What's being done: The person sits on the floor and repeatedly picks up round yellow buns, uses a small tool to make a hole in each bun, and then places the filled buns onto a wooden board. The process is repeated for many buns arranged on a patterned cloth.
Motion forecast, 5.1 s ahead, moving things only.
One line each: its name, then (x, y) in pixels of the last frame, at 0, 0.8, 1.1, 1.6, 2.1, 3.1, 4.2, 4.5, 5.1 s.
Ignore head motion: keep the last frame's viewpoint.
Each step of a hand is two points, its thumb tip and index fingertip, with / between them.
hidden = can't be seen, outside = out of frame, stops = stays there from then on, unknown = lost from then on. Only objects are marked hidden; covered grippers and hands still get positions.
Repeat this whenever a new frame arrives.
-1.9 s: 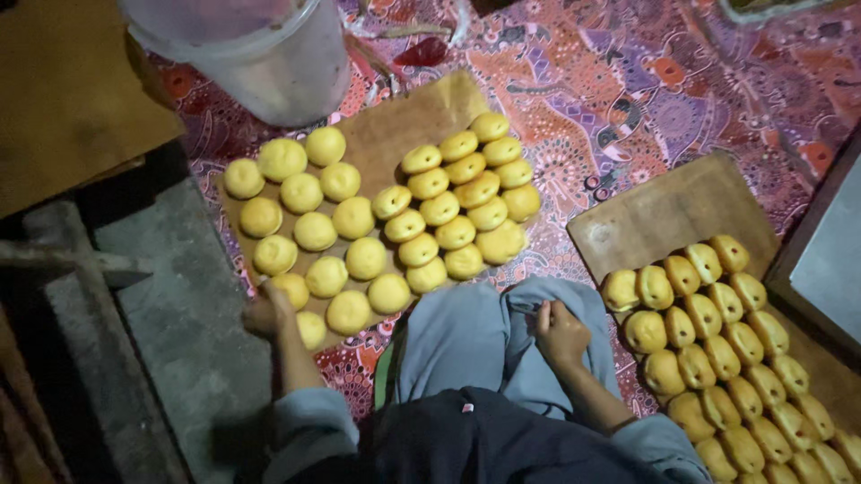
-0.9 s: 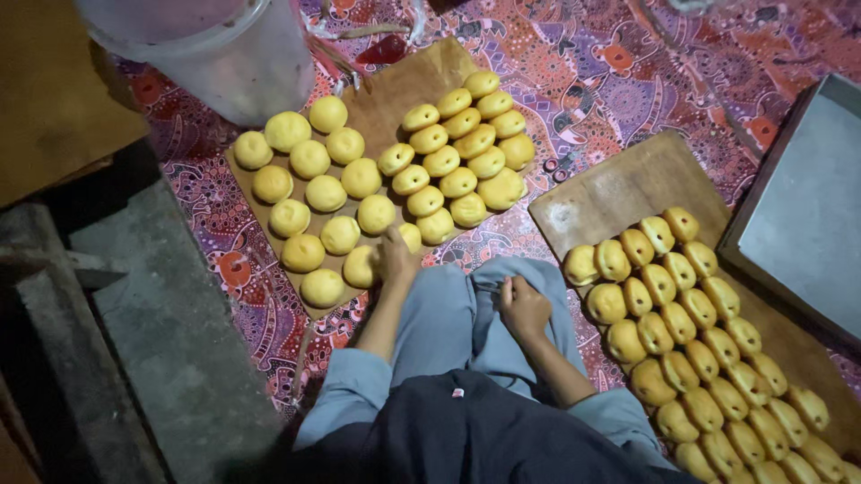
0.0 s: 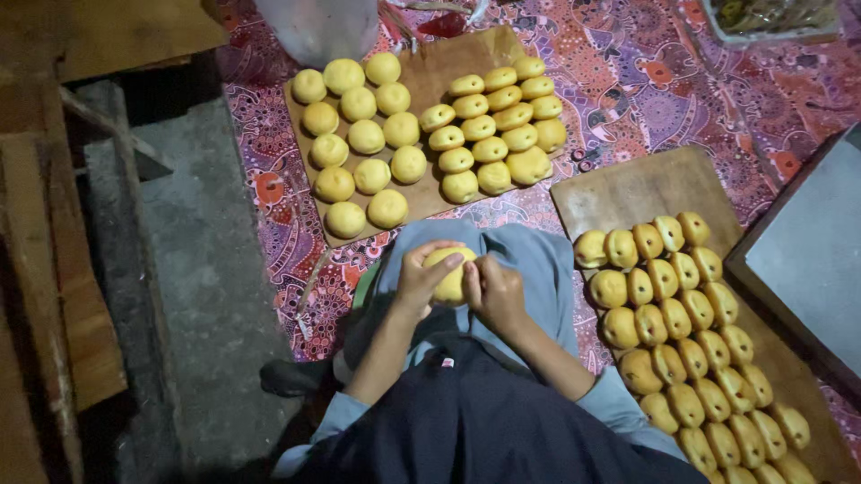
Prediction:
small thin metal tool: (471, 265) (481, 262) (479, 255) (506, 232) (502, 260) (483, 226) (491, 249) (487, 241) (509, 234)
round yellow bun: (451, 273) (462, 285) (466, 284) (449, 222) (433, 189) (428, 198) stops
round yellow bun: (408, 164) (408, 164) (408, 164) (408, 164) (408, 164) (446, 225) (469, 272) (470, 266) (420, 182)
left hand: (457, 257)/(458, 248) (463, 257)/(469, 256) (462, 258)/(468, 255) (452, 246)/(448, 205) (425, 213)/(433, 185) (425, 205)/(438, 197) (471, 244)/(478, 240) (473, 243)/(476, 237) (416, 204)/(414, 174)
right hand: (469, 265)/(474, 271) (481, 258)/(482, 270) (478, 250)/(483, 260) (521, 217)/(522, 229) (517, 248)/(520, 258) (504, 226)/(506, 233) (492, 251)/(492, 262) (492, 242)/(494, 254) (529, 219)/(527, 228)

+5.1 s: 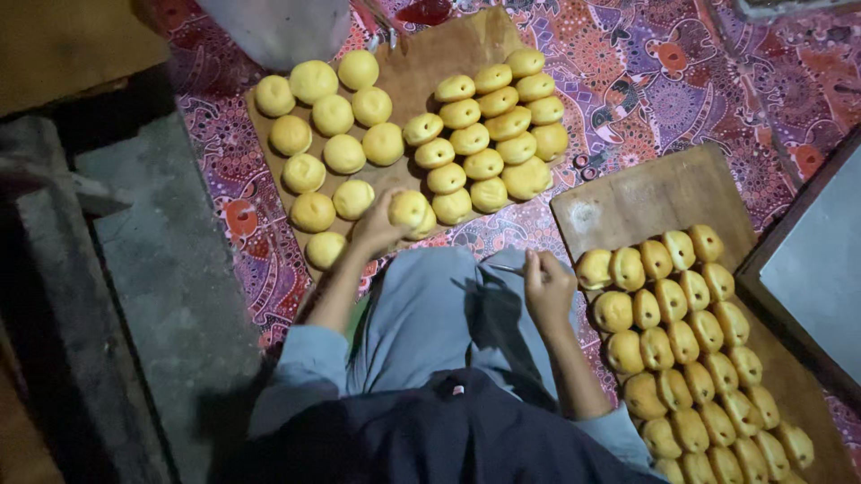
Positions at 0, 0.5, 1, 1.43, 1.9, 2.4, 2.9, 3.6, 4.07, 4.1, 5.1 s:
small thin metal tool: (509, 269) (491, 282) (489, 280) (459, 265) (493, 303) (513, 301) (516, 318) (521, 297) (517, 292) (514, 291) (511, 275)
round yellow bun: (408, 208) (413, 185) stops
round yellow bun: (383, 144) (383, 144) (385, 136) (432, 232) (453, 276) (482, 304) (472, 304) (488, 309) (485, 305) (484, 305) (399, 177)
left hand: (405, 229)/(402, 193) (401, 188)/(407, 173) (399, 148)/(372, 126) (421, 224)/(408, 208) (427, 260)/(433, 236) (487, 289)/(481, 267) (477, 282)/(476, 264) (483, 286)/(484, 271) (474, 274)/(483, 266) (476, 274)/(483, 267) (401, 200)/(402, 164)
right hand: (530, 253)/(528, 261) (510, 265)/(510, 273) (510, 266)/(510, 274) (481, 274)/(485, 275) (517, 315)/(519, 317) (511, 299)/(509, 308) (532, 299)/(525, 310) (523, 287)/(518, 300) (521, 285)/(515, 295) (519, 286)/(513, 295) (521, 267)/(524, 276)

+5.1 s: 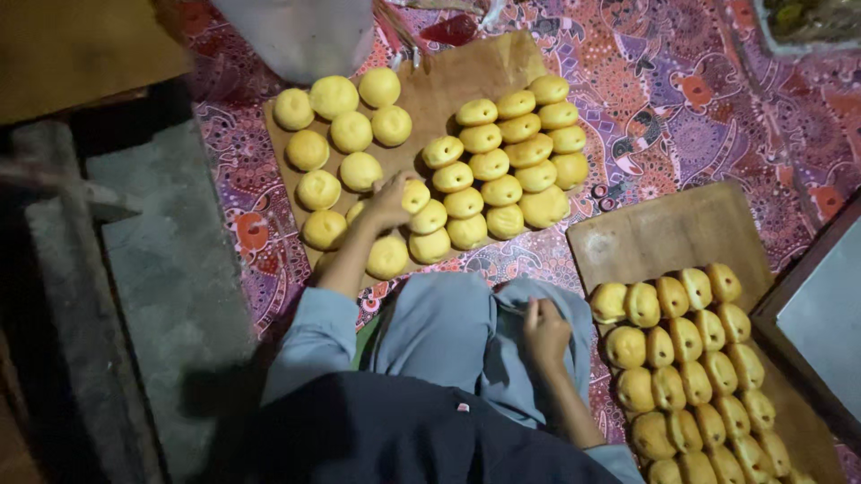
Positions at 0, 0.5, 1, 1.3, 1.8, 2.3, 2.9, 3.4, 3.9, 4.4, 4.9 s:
small thin metal tool: (521, 304) (502, 290) (501, 294) (483, 287) (492, 335) (523, 328) (501, 313) (509, 322) (503, 313) (500, 306) (502, 290)
round yellow bun: (391, 125) (391, 125) (397, 136) (408, 239) (466, 332) (490, 350) (473, 341) (400, 229) (402, 160) (394, 159) (394, 159)
round yellow bun: (379, 87) (379, 87) (379, 87) (379, 87) (379, 87) (379, 87) (379, 87) (379, 87) (379, 87) (362, 72) (442, 182)
left hand: (411, 219)/(415, 182) (395, 140)/(392, 138) (406, 141)/(380, 116) (386, 221)/(400, 215) (466, 313)/(466, 295) (494, 327)/(493, 314) (486, 327)/(472, 300) (406, 248)/(390, 203) (398, 167)/(406, 148) (365, 82)/(337, 54) (417, 179)/(422, 157)
right hand: (532, 296)/(534, 305) (520, 283)/(523, 295) (519, 285)/(521, 298) (506, 278)/(504, 287) (493, 333)/(493, 342) (527, 326)/(527, 343) (501, 311)/(502, 325) (533, 307)/(531, 318) (525, 302)/(525, 312) (522, 300)/(521, 311) (522, 284)/(523, 286)

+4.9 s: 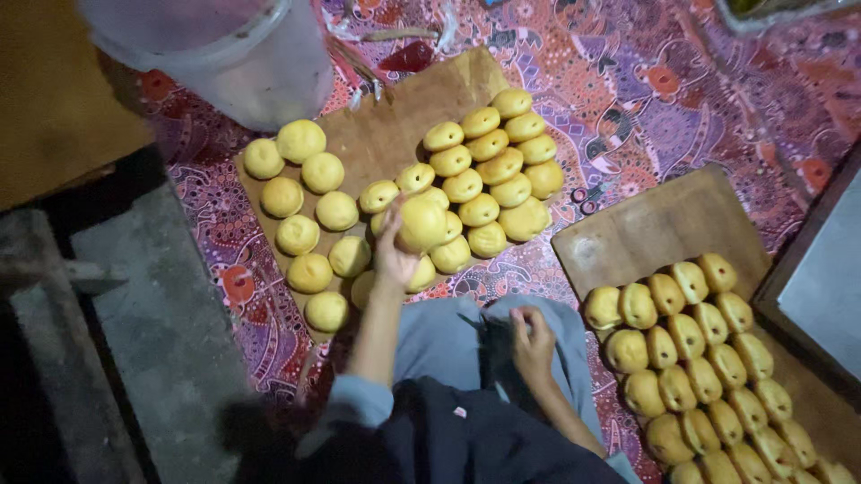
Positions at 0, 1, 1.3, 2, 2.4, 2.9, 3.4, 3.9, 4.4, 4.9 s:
small thin metal tool: (496, 319) (521, 393) (508, 377) (483, 342) (515, 325) (496, 321) (495, 325) (460, 354) (458, 443) (474, 405)
round yellow bun: (420, 223) (487, 408) (474, 394) (462, 361) (394, 195) (405, 151) (406, 161) stops
round yellow bun: (366, 290) (366, 290) (366, 290) (366, 290) (366, 290) (366, 290) (370, 296) (398, 353) (427, 431) (446, 447)
left hand: (397, 222)/(401, 199) (489, 387)/(493, 366) (472, 377)/(469, 357) (484, 391)/(460, 336) (401, 210)/(393, 180) (403, 160)/(403, 128) (376, 303)/(345, 297) (380, 347)/(375, 313) (425, 408)/(424, 382) (436, 405)/(453, 395)
right hand: (515, 310)/(517, 312) (525, 398)/(523, 411) (510, 375)/(510, 386) (484, 338)/(484, 342) (533, 315)/(532, 324) (516, 310)/(518, 318) (513, 317)/(514, 326) (490, 350)/(487, 356) (480, 431)/(483, 438) (482, 410)/(485, 422)

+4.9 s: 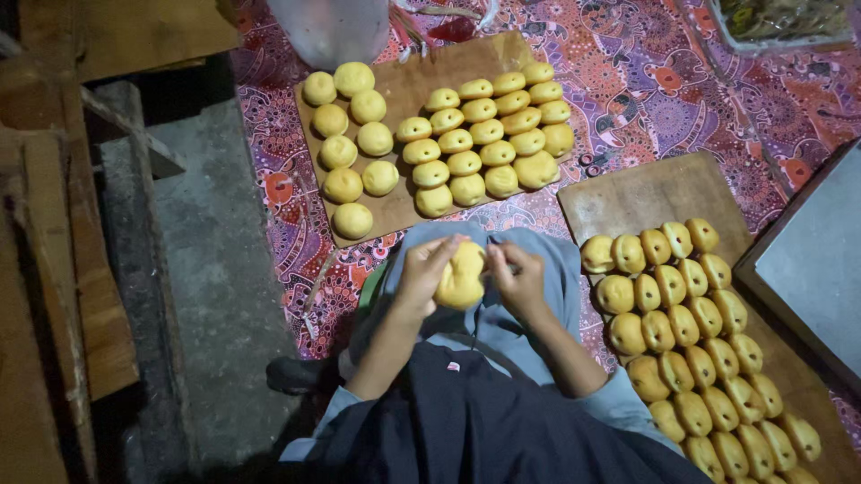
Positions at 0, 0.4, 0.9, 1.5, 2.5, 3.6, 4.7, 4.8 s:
small thin metal tool: (487, 247) (469, 251) (465, 244) (530, 242) (496, 246) (489, 246) (478, 230) (496, 221)
round yellow bun: (460, 274) (453, 276) (449, 269) (401, 201) (396, 211) stops
round yellow bun: (379, 177) (379, 177) (379, 177) (379, 177) (407, 172) (474, 279) (427, 224) (401, 200)
left hand: (455, 240)/(469, 242) (449, 244)/(459, 246) (459, 258)/(450, 237) (400, 214)/(401, 181) (408, 176)/(395, 156) (473, 246)/(481, 245) (432, 250)/(423, 207) (401, 223)/(394, 192)
right hand: (494, 249)/(494, 265) (473, 251)/(473, 263) (465, 241)/(473, 253) (551, 225)/(550, 236) (513, 228)/(513, 237) (496, 244)/(497, 253) (494, 210)/(499, 226) (514, 204)/(516, 218)

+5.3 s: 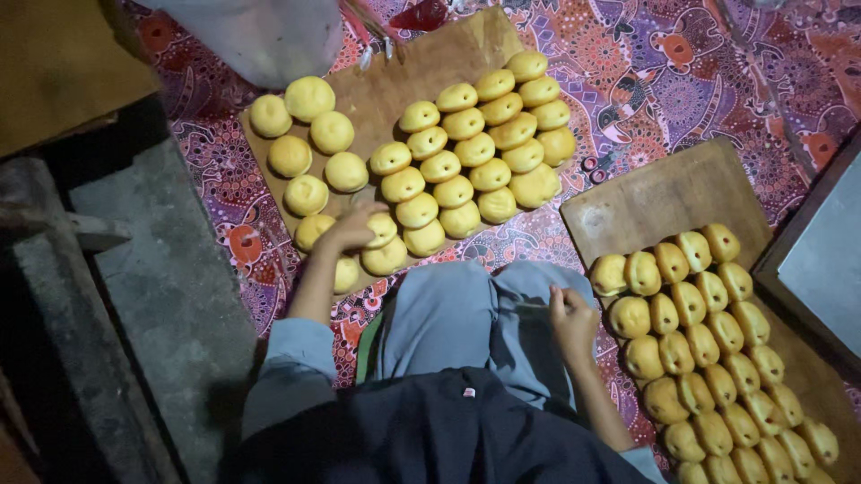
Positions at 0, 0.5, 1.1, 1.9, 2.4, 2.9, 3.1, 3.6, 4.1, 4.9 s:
small thin metal tool: (534, 305) (510, 311) (461, 331) (508, 340) (471, 313) (508, 285) (521, 282) (517, 280) (501, 284) (484, 357)
round yellow bun: (346, 171) (356, 169) (422, 319) (477, 360) (449, 336) (367, 224) (360, 212) stops
round yellow bun: (331, 132) (331, 132) (331, 132) (331, 132) (331, 132) (331, 132) (331, 132) (323, 133) (356, 161) (458, 355)
left hand: (379, 231)/(383, 207) (367, 180)/(343, 159) (388, 309)/(402, 285) (475, 348)/(471, 326) (436, 317)/(444, 303) (370, 246)/(362, 208) (361, 222)/(363, 192) (318, 132)/(294, 128) (344, 163)/(323, 154) (458, 340)/(463, 321)
right hand: (554, 289)/(554, 297) (529, 289)/(532, 300) (486, 326)/(487, 332) (513, 330)/(515, 346) (472, 309)/(480, 324) (532, 266)/(530, 273) (544, 266)/(542, 276) (542, 263)/(540, 279) (525, 264)/(525, 279) (492, 349)/(492, 357)

